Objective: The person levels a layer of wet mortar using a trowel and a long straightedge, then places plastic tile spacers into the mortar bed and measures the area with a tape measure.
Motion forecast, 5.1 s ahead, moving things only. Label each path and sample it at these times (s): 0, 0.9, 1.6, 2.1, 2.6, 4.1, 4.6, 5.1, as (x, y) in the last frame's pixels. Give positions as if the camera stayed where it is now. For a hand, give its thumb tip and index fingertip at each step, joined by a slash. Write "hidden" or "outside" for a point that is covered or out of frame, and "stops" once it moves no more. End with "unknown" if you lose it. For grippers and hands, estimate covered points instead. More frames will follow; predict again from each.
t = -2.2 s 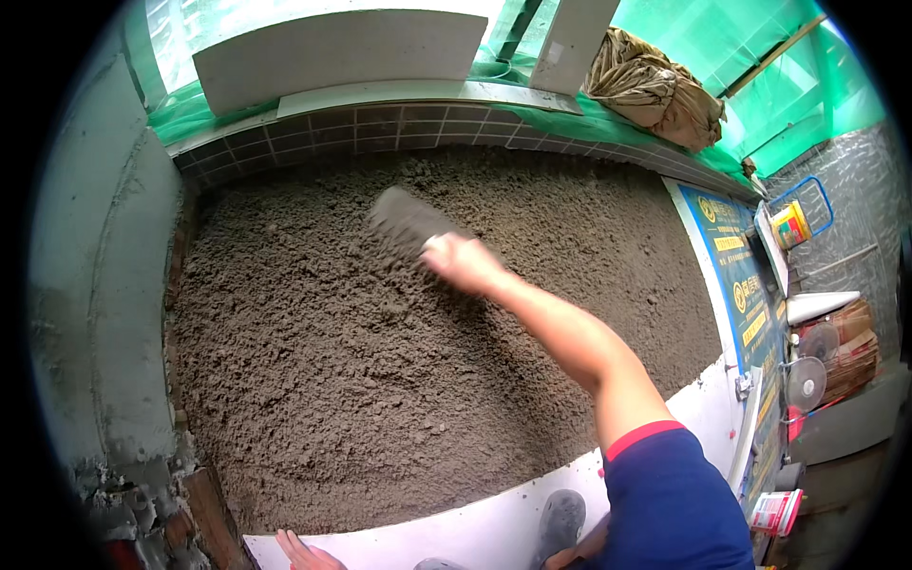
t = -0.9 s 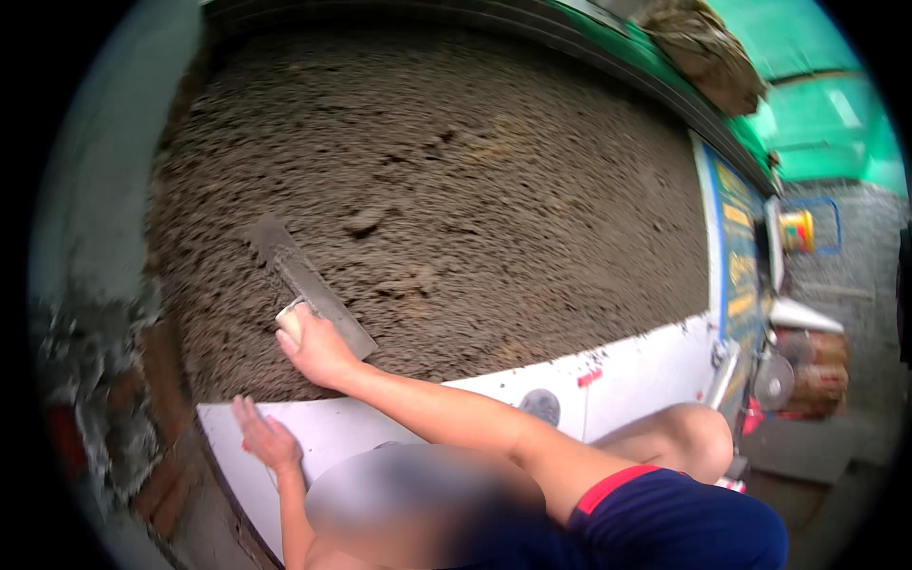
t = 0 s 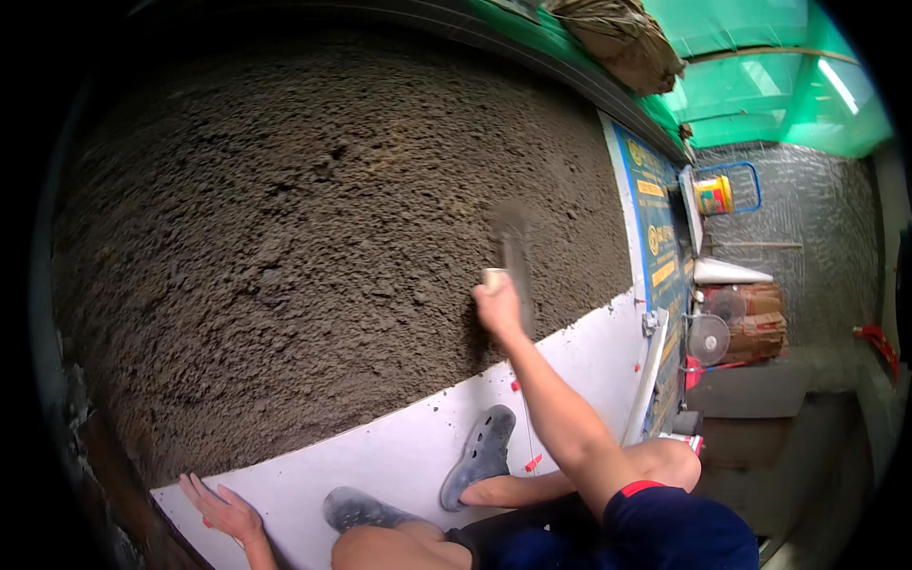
notched steel trowel with wooden handle: (512, 268) (175, 377) (153, 322) (408, 102) (347, 146) (425, 266) (376, 310) (383, 336)
right hand: (479, 286)/(496, 275) (191, 446)/(185, 416) (163, 383)/(166, 353) (370, 119)/(389, 121) (351, 194)/(353, 180) (428, 316)/(427, 300) (377, 367)/(375, 345) (385, 388)/(379, 371)

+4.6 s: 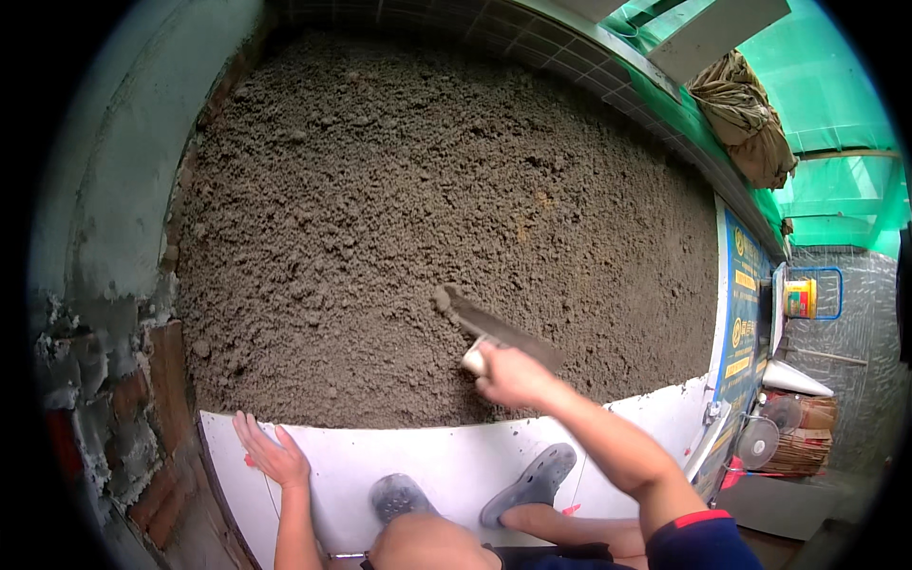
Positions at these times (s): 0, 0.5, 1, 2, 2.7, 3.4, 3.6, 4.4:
notched steel trowel with wooden handle: (496, 331) (494, 356) (340, 393) (510, 415) (435, 415) (470, 288) stops
left hand: (275, 428)/(247, 416) (275, 420)/(246, 411) (277, 421)/(250, 409) (281, 422)/(254, 408) (282, 435)/(248, 419) (460, 477)/(476, 470) (460, 496)/(456, 498) (516, 438)/(523, 424)
right hand: (485, 380)/(487, 361) (485, 400)/(483, 384) (369, 415)/(396, 390) (518, 404)/(549, 395) (442, 409)/(478, 397) (545, 354)/(545, 341) (666, 429)/(665, 427) (590, 486)/(606, 476)

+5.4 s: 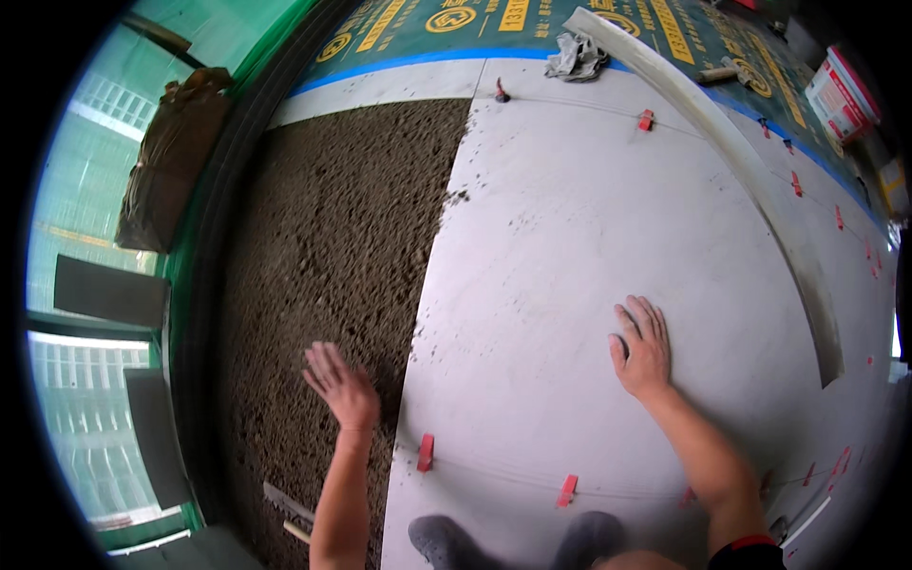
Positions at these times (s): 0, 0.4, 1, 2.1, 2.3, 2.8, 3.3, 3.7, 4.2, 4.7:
long aluminium straightedge: (741, 164) (741, 164) (741, 158) (626, 211) (626, 220) (623, 236) (534, 220) (437, 226) (396, 273) (360, 387)
left hand: (358, 365)/(328, 344) (536, 242)/(530, 200) (567, 246)/(553, 210) (603, 372)/(587, 328) (602, 376)/(590, 332) (665, 296)/(680, 272) (553, 245)/(557, 225) (451, 245)/(450, 224) (411, 296)/(411, 294) (387, 410)/(383, 405)
right hand: (614, 339)/(622, 310) (629, 290)/(633, 266) (782, 222)/(810, 200) (687, 297)/(707, 293) (679, 298)/(697, 283) (728, 424)/(747, 412) (666, 431)/(692, 426) (617, 403)/(644, 397) (626, 412)/(645, 391) (633, 437)/(643, 426)

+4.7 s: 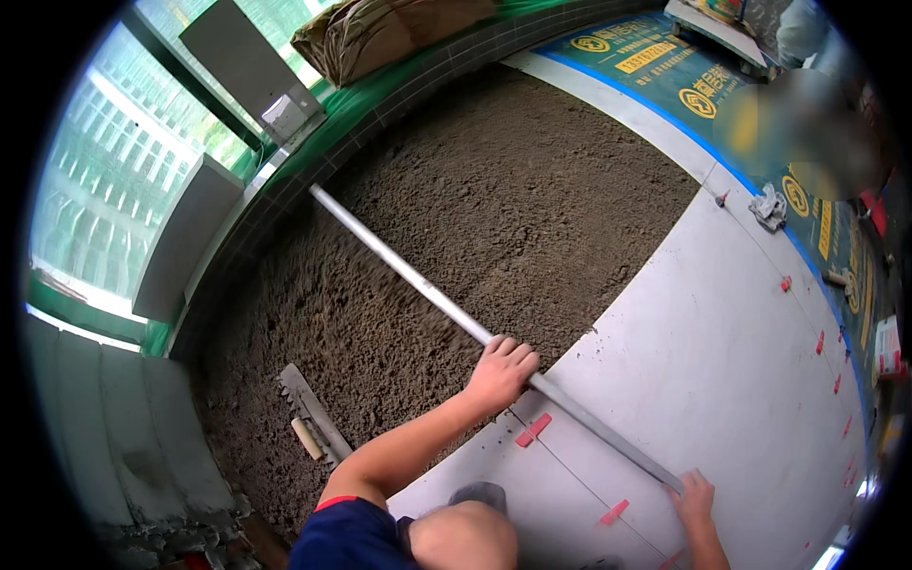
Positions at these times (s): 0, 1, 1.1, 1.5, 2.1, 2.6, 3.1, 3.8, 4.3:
long aluminium straightedge: (484, 338) (669, 255) (668, 245) (621, 196) (595, 211) (572, 243) (553, 266) (486, 331) (555, 283)
left hand: (523, 374)/(527, 368) (684, 290)/(684, 287) (681, 275)/(682, 273) (640, 225)/(640, 227) (613, 239)/(611, 239) (597, 278)/(596, 277) (586, 307)/(586, 305) (543, 385)/(544, 381) (596, 342)/(596, 338)
right hand: (667, 493)/(682, 486) (691, 478)/(704, 474) (693, 465)/(706, 462) (671, 364)/(684, 360) (661, 409)/(674, 403) (653, 441)/(666, 434) (653, 459)/(666, 449) (650, 494)/(657, 483) (672, 479)/(682, 469)

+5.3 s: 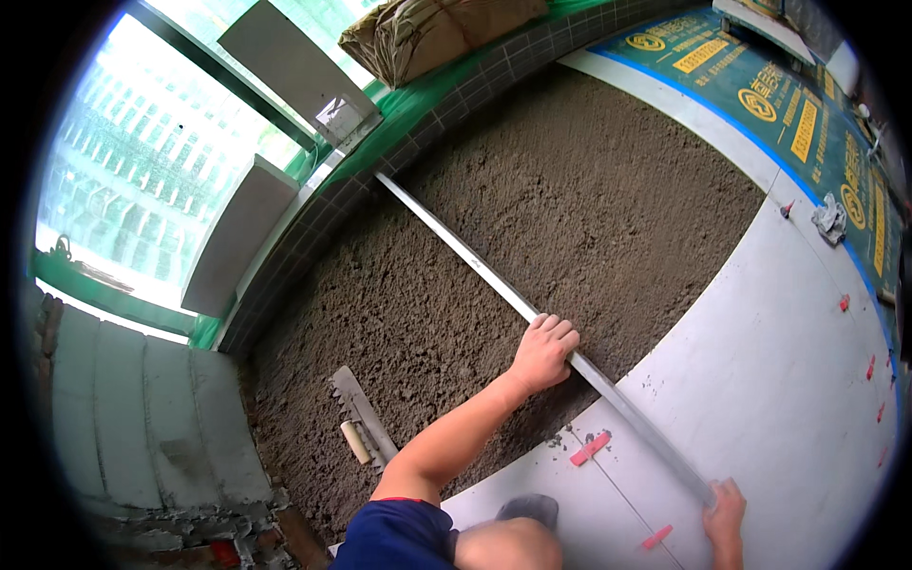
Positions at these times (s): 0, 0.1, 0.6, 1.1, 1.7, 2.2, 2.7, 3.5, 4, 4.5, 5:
long aluminium straightedge: (533, 316) (518, 332) (568, 369) (520, 392) (576, 358) (608, 352) (571, 450) (493, 417) (533, 385) (565, 339) (586, 372)
left hand: (566, 355)/(570, 347) (553, 367)/(556, 359) (564, 365)/(572, 364) (498, 375)/(503, 376) (504, 422)/(550, 400) (518, 558)/(512, 514) outside/(423, 566) outside (426, 569)/(427, 554) (507, 508)/(507, 474) (540, 489)/(549, 465)
right hand: (707, 507)/(713, 488) (705, 508)/(709, 489) (725, 503)/(730, 484) (683, 502)/(684, 480) (653, 515)/(657, 440) (498, 524)/(536, 443) (519, 484)/(528, 485) (432, 497)/(451, 505) (484, 436)/(504, 441) (542, 374)/(568, 357) (576, 466)/(589, 441)

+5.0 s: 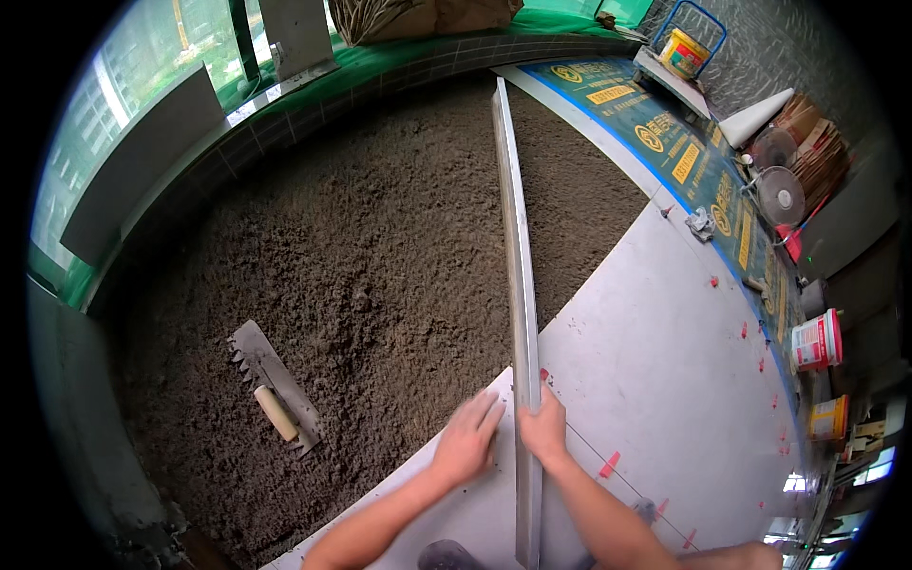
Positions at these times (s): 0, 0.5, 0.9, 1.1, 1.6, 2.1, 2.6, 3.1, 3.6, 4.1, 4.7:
long aluminium straightedge: (523, 313) (511, 300) (452, 294) (437, 305) (387, 355) (410, 316) (450, 304) (458, 298) (456, 268) (424, 290) (366, 340)
left hand: (496, 435)/(503, 405) (520, 346)/(514, 345) (469, 346)/(466, 344) (458, 359)/(455, 356) (448, 438)/(444, 432) (425, 338)/(431, 335) (476, 359)/(476, 360) (478, 339)/(480, 341) (462, 271)/(465, 275) (439, 313)/(440, 314) (409, 386)/(411, 385)
right hand: (525, 406)/(532, 380) (518, 479)/(536, 449) (493, 498)/(509, 457) (490, 507)/(504, 468) (509, 552)/(516, 515) (536, 532)/(537, 502) (541, 548)/(547, 526) (537, 539)/(548, 516) (522, 497)/(529, 471) (522, 524)/(529, 495) (542, 546)/(544, 522)

